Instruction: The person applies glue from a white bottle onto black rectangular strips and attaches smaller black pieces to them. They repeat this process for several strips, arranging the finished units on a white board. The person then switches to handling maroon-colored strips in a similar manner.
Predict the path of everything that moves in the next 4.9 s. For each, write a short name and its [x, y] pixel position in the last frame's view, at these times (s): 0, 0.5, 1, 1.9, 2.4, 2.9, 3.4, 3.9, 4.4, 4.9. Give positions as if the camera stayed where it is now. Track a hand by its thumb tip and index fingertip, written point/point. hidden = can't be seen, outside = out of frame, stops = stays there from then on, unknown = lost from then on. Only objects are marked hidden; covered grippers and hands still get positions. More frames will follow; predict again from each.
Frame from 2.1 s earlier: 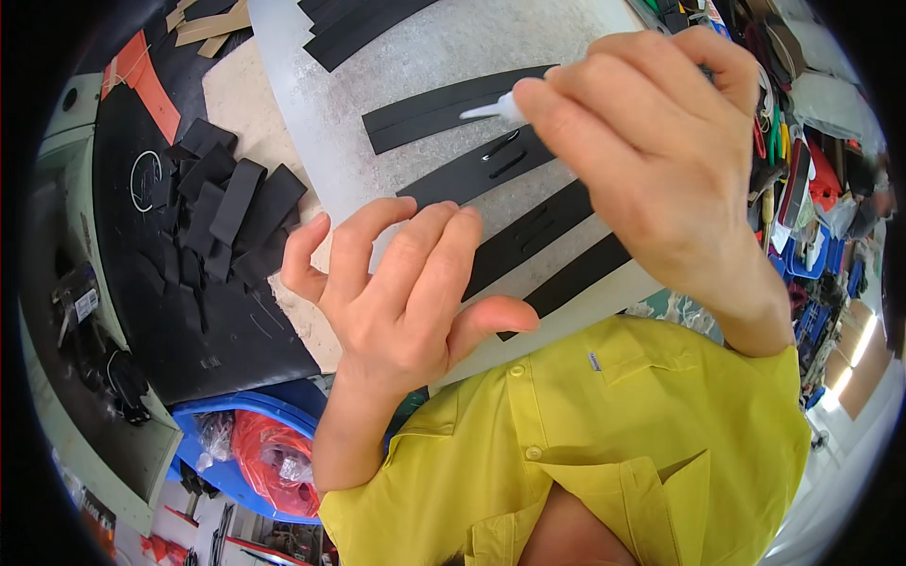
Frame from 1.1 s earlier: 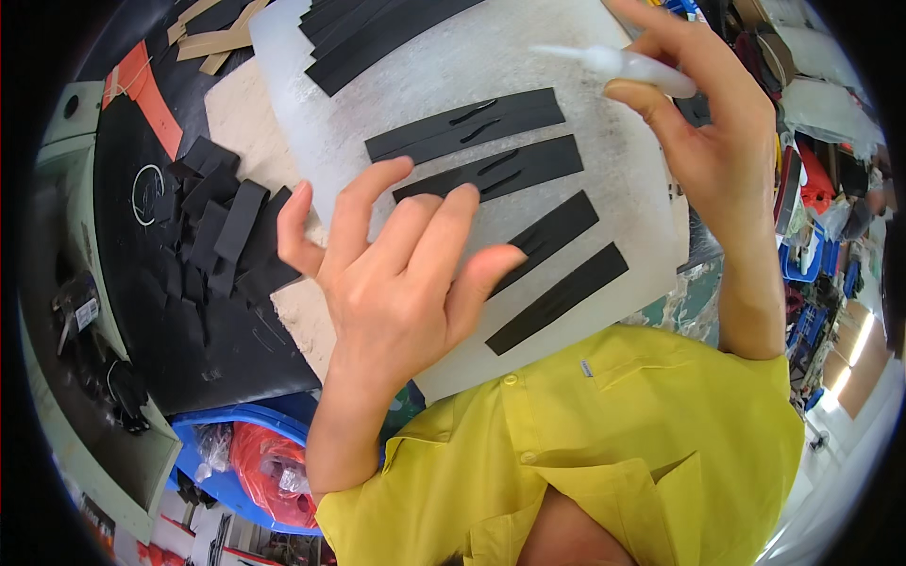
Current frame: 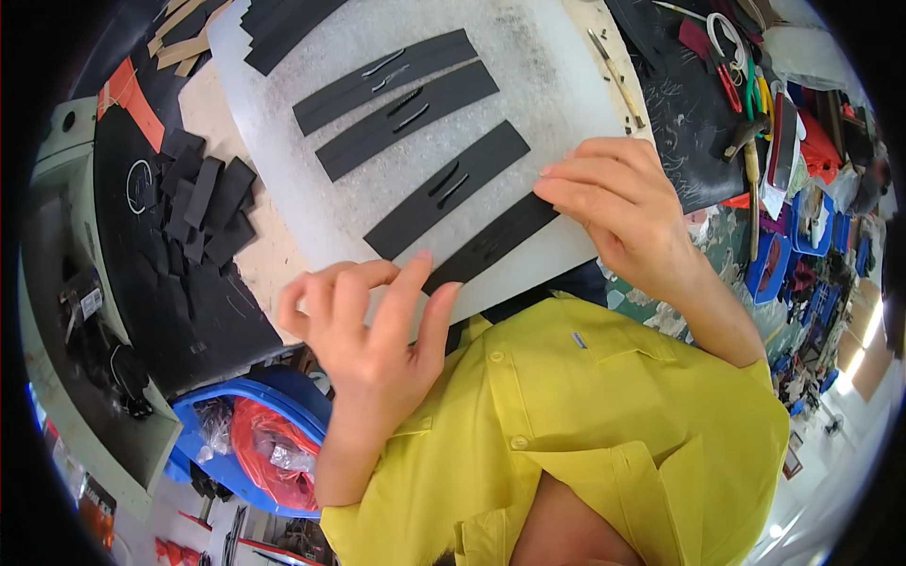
black ribbon strip: [490, 245] [505, 261] [497, 260] [501, 271] stops
black ribbon strip: [406, 115] [406, 115] [406, 115] [406, 115] [406, 115] [406, 115] [406, 115] [406, 115] [404, 116] [427, 137]
left hand: [428, 281]/[417, 265] [471, 276]/[467, 270] [466, 287]/[480, 261] [424, 268]/[423, 236] [400, 235]/[380, 216] [441, 234]/[447, 198] [436, 236]/[448, 196] [437, 244]/[443, 201] [341, 175]/[342, 147] [365, 180]/[349, 164]
right hand: [576, 203]/[549, 186] [552, 246]/[537, 219] [548, 273]/[504, 245] [547, 206]/[504, 180] [535, 171]/[526, 155] [543, 209]/[489, 176] [539, 210]/[476, 181] [525, 223]/[486, 181] [503, 114]/[483, 89] [507, 128]/[496, 103]

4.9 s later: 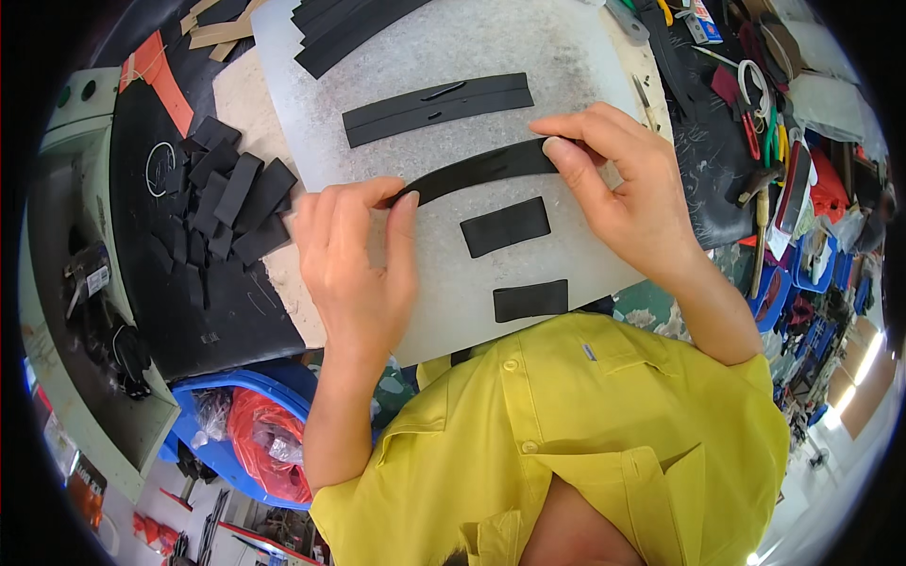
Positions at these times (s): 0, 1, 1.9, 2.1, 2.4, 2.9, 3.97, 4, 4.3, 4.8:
black ribbon strip: [437, 103] [437, 103] [437, 103] [437, 103] [437, 114] [463, 106] [461, 111] stops
left hand: [407, 201]/[395, 184] [450, 213]/[467, 176] [445, 215]/[468, 184] [379, 160]/[392, 126] [357, 137]/[350, 118] [439, 140]/[436, 110] [426, 155]/[442, 112] [423, 157]/[441, 113] [406, 177]/[442, 116] [412, 178]/[441, 123]
right hand: [548, 166]/[543, 142] [545, 204]/[496, 159] [534, 208]/[502, 175] [536, 121]/[501, 90] [521, 104]/[512, 82] [534, 125]/[488, 81] [538, 147]/[462, 97] [541, 147]/[463, 97] [546, 151]/[473, 99] [538, 150]/[477, 98]

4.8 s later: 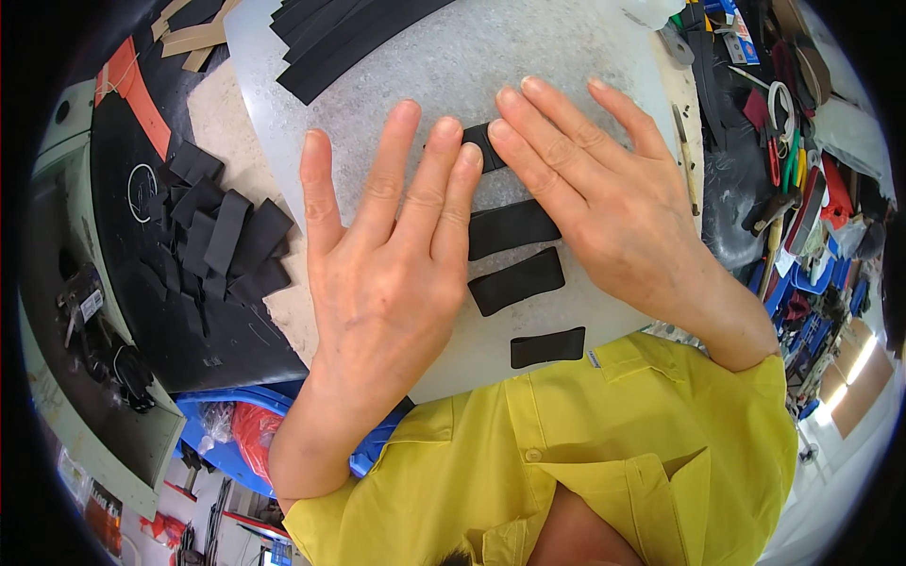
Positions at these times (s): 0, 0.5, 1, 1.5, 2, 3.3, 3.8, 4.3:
black ribbon strip: [548, 348] [548, 348] [391, 313] [282, 276] stops
black ribbon strip: [517, 280] [517, 280] [375, 270] hidden hidden hidden hidden hidden
black ribbon strip: [481, 146] [477, 140] [223, 248] hidden hidden hidden hidden hidden
black ribbon strip: hidden hidden hidden hidden [516, 184] [556, 309] stops
black ribbon strip: hidden hidden hidden hidden hidden [498, 267] [527, 253] [527, 253]
black ribbon strip: hidden hidden hidden hidden hidden [492, 204] [503, 188] [503, 188]
black ribbon strip: hidden hidden hidden hidden hidden [480, 107] [473, 134] [473, 134]
left hand: [425, 217]/[459, 153] [409, 178]/[429, 117] [230, 285]/[204, 282] [258, 224]/[156, 241] [395, 203]/[385, 173] [377, 123]/[388, 92] [545, 332]/[519, 243] [539, 408]/[514, 324]
right hand: [567, 187]/[504, 125] [618, 160]/[571, 94] [412, 317]/[307, 279] [324, 66]/[305, 21] [551, 232]/[517, 205] [551, 223]/[530, 206] [670, 82]/[697, 29] [648, 26]/outside

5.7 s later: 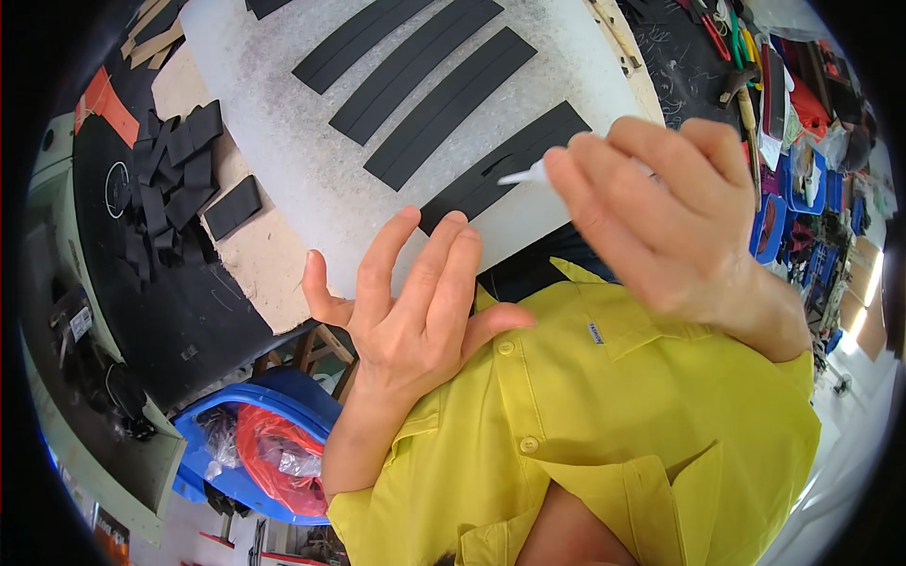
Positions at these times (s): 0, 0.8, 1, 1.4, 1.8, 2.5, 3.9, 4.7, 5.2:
white glue bottle: [555, 171] [570, 142] [552, 97] [511, 65] [493, 31] outside hidden hidden hidden
black ribbon strip: [503, 168] [503, 168] [503, 168] [503, 168] [503, 168] [503, 168] [503, 168] [511, 189] [509, 188]
left hand: [535, 310]/[457, 234] [536, 316]/[453, 233] [538, 348]/[450, 232] [517, 276]/[406, 172] [522, 290]/[406, 172] [497, 236]/[376, 135] [357, 175]/[319, 145] [467, 238]/[458, 227] [486, 233]/[495, 190]
right hand: [602, 218]/[569, 161] [616, 191]/[582, 139] [615, 146]/[575, 85] [574, 120]/[529, 58] [568, 74]/[521, 18] [530, 12]/outside outside [570, 171]/[556, 144] [572, 212]/[535, 172]

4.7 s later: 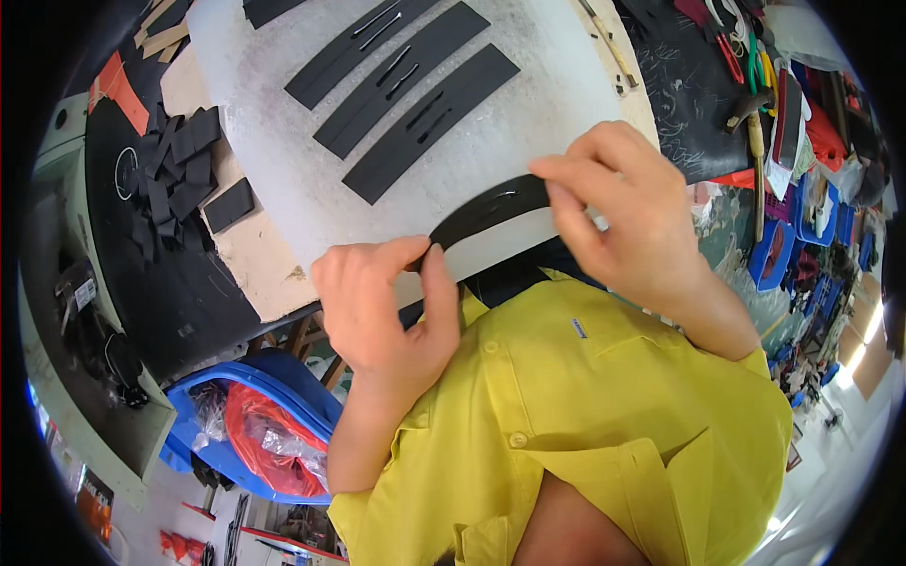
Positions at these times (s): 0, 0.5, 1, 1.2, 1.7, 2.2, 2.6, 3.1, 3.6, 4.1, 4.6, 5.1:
black ribbon strip: [429, 120] [429, 120] [429, 120] [429, 120] [429, 120] [439, 143] [460, 142] [464, 148] [465, 147] [465, 151] [457, 154] [457, 154]
black ribbon strip: [398, 76] [398, 76] [398, 76] [398, 76] [398, 76] [398, 76] [398, 76] [398, 76] [398, 76] [398, 76] [408, 98] [428, 89]
left hand: [442, 250]/[429, 242] [462, 247]/[470, 208] [462, 242]/[472, 206] [470, 245]/[469, 205] [460, 242]/[428, 209] [379, 191]/[365, 173] [440, 176]/[432, 151] [437, 193]/[444, 150] [429, 202]/[442, 159] [421, 195]/[435, 166] [357, 158]/[339, 123] [408, 137]/[403, 99]
right hand: [550, 192]/[535, 167] [551, 232]/[512, 192] [558, 229]/[505, 194] [548, 238]/[514, 193] [556, 151]/[504, 136] [519, 103]/[512, 91] [515, 157]/[485, 115] [542, 184]/[496, 132] [529, 185]/[491, 133] [533, 162]/[496, 143] [493, 57]/[477, 37] [503, 112]/[454, 68]

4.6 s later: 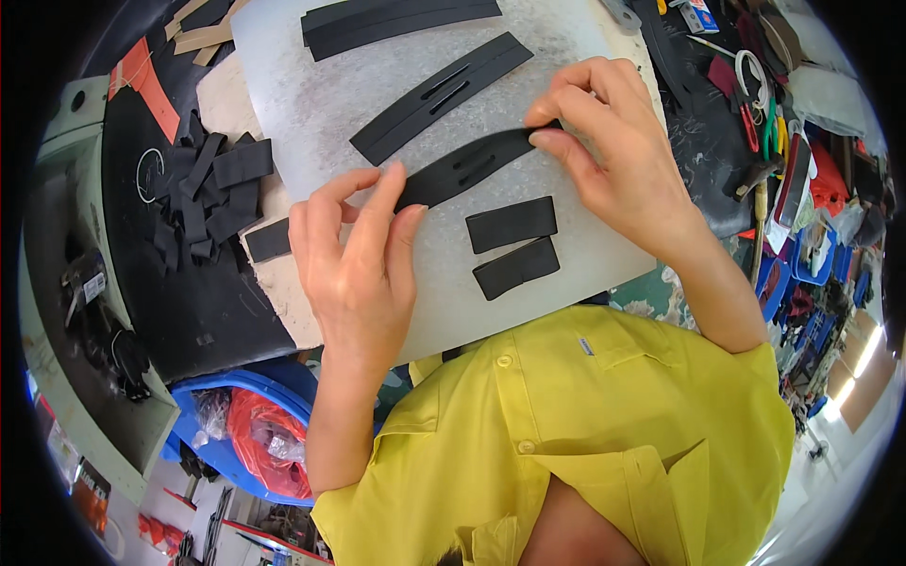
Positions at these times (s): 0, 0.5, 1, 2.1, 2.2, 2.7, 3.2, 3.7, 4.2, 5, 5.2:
black ribbon strip: [470, 164] [492, 161] stops
left hand: [410, 209]/[400, 177] [464, 199]/[469, 169] [465, 204]/[482, 167] [455, 213]/[470, 173] [426, 206]/[448, 160] [378, 158]/[374, 122] [395, 154]/[388, 142] [386, 137]/[389, 120] [396, 118]/[388, 96] [422, 144]/[433, 97] [423, 145]/[434, 99]
right hand: [549, 132]/[541, 115] [552, 187]/[520, 148] [559, 194]/[512, 148] [546, 189]/[524, 162] [555, 139]/[525, 121] [525, 56]/[484, 27] [525, 55]/[508, 31] [529, 59]/[492, 24] [505, 76]/[487, 47] [526, 124]/[463, 80] [519, 134]/[469, 81]

